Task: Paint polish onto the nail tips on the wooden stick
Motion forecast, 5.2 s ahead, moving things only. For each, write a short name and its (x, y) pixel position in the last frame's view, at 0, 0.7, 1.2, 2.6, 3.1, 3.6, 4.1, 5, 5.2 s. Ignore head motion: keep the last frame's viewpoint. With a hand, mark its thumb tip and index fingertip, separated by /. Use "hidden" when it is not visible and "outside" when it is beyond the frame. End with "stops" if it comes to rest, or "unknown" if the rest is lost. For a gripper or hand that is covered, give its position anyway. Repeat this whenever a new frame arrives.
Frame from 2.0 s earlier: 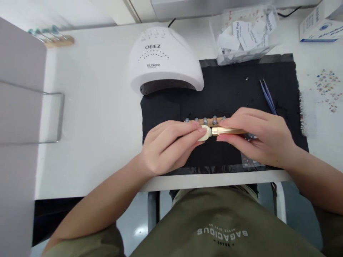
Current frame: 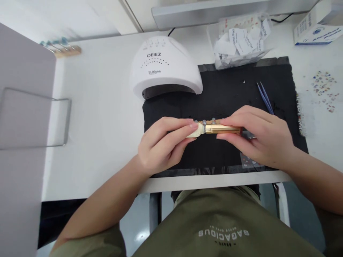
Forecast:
cream nail polish bottle: (196, 130) (198, 130) (200, 130) (202, 137) (199, 135) (172, 114) (166, 108) (169, 109) (169, 109)
gold-handled polish brush cap: (223, 129) (223, 130) (224, 130) (226, 135) (227, 134) (243, 112) (249, 108) (260, 103) (260, 103)
left hand: (192, 138)/(200, 130) (191, 135)/(200, 126) (193, 137)/(206, 130) (198, 143)/(204, 137) (196, 142)/(201, 134) (174, 119)/(174, 109) (170, 112)/(166, 104) (186, 134)/(181, 121) (188, 132)/(185, 121)
right hand: (217, 133)/(220, 133) (218, 133)/(218, 131) (215, 135)/(221, 135) (214, 137)/(226, 143) (218, 137)/(213, 137) (231, 121)/(231, 110) (235, 118)/(236, 103) (243, 113)/(246, 104) (242, 114)/(246, 105)

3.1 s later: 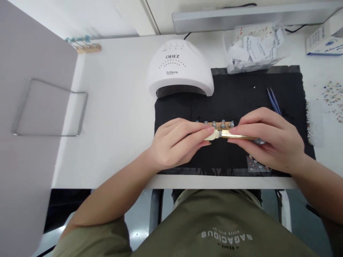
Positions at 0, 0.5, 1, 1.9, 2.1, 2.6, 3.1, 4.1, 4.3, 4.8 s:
cream nail polish bottle: (212, 134) (189, 112) (179, 107) (182, 108) stops
gold-handled polish brush cap: (238, 136) (257, 115) (263, 112) (274, 108) (275, 108) (297, 101) (308, 102) (308, 116) (304, 118) (305, 118)
wooden stick with nail tips: (215, 125) (215, 125) (215, 125) (215, 125) (215, 125) (215, 125) (219, 123) (223, 126) (222, 127) (223, 129)
left hand: (208, 141)/(214, 133) (189, 117)/(191, 108) (181, 111)/(178, 103) (194, 134)/(190, 121) (196, 132)/(194, 121) (199, 133)/(194, 125) (197, 129)/(192, 117) (193, 125)/(186, 119) (192, 126)/(187, 120) (189, 129)/(187, 120)
right hand: (229, 138)/(226, 137) (243, 124)/(247, 112) (248, 120)/(253, 106) (256, 116)/(261, 108) (255, 117)/(261, 109) (274, 105)/(274, 102) (289, 112)/(288, 105) (277, 127)/(281, 119) (277, 132)/(277, 120) (278, 128)/(280, 119)

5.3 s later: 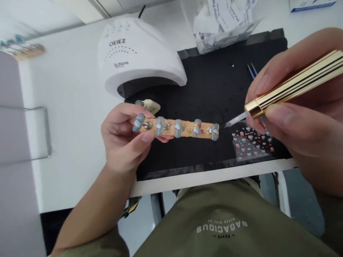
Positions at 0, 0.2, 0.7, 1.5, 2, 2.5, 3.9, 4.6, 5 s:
gold-handled polish brush cap: (292, 87) (283, 99) (280, 95) hidden hidden (280, 100) (279, 114) hidden (274, 111)
left hand: (148, 130)/(149, 118) (149, 130)/(149, 118) (147, 136)/(150, 121) (145, 134)/(147, 120) (140, 133)/(146, 119) (142, 140)/(148, 124) (151, 135)/(152, 119) (151, 139)/(151, 121) (153, 141)/(154, 123)
right hand: (259, 109)/(255, 99) (250, 122)/(253, 110) (247, 115)/(251, 109) unknown

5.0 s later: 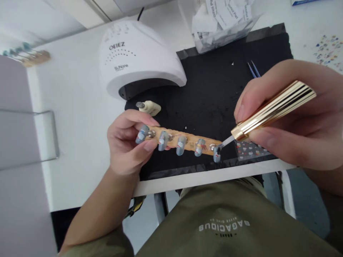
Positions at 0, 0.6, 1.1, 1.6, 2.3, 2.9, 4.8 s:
gold-handled polish brush cap: (271, 113) (266, 119) (259, 119) (277, 110) (270, 102) (260, 112) (269, 111)
right hand: (241, 133)/(246, 126) (243, 143)/(252, 138) (238, 136)/(247, 134) (244, 126)/(256, 127) (243, 118)/(253, 118) (239, 126)/(249, 126) (246, 125)/(263, 123)

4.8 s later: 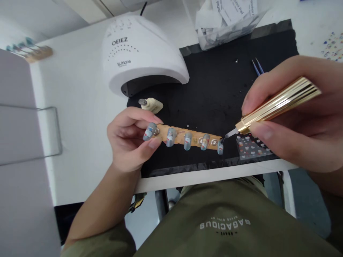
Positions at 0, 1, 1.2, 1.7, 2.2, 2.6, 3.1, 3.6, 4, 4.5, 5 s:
gold-handled polish brush cap: (275, 107) (265, 117) (264, 118) (256, 118) (260, 120) (256, 120) hidden (283, 114) hidden (293, 91) (281, 93)
wooden stick with nail tips: (186, 138) (189, 137) (189, 137) (192, 136) (190, 135) (191, 135) (178, 129) (176, 130) (176, 131) (174, 134) (176, 135)
left hand: (157, 141)/(153, 123) (160, 140)/(158, 121) (162, 139)/(156, 122) (167, 140)/(162, 122) (163, 137)/(157, 122) (164, 139)/(163, 122) (149, 127)/(155, 115) (152, 126)/(156, 112) (152, 127)/(154, 114) (153, 127)/(156, 116) (153, 127)/(155, 116)
right hand: (249, 123)/(268, 120) (246, 135)/(250, 128) (246, 134)/(246, 129) (241, 132)/(242, 128) (244, 133)/(243, 131) (238, 132)/(239, 128) unknown

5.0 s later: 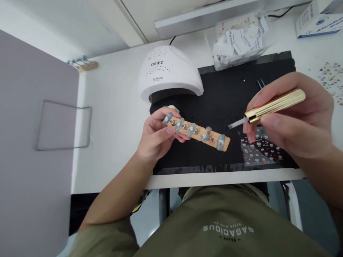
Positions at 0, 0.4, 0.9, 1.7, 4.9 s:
gold-handled polish brush cap: (272, 108) (278, 95) (270, 98) (215, 113) hidden
wooden stick with nail tips: (198, 133) (207, 135) (211, 127) (203, 131) (203, 131)
left hand: (178, 127)/(178, 120) (191, 135)/(183, 126) (201, 138)/(194, 132) (175, 120)/(169, 117) (178, 118)/(166, 123)
right hand: (253, 120)/(257, 106) (260, 106)/(267, 94) (253, 109)/(259, 96) (209, 120)/(204, 112) (172, 117)/(171, 109)

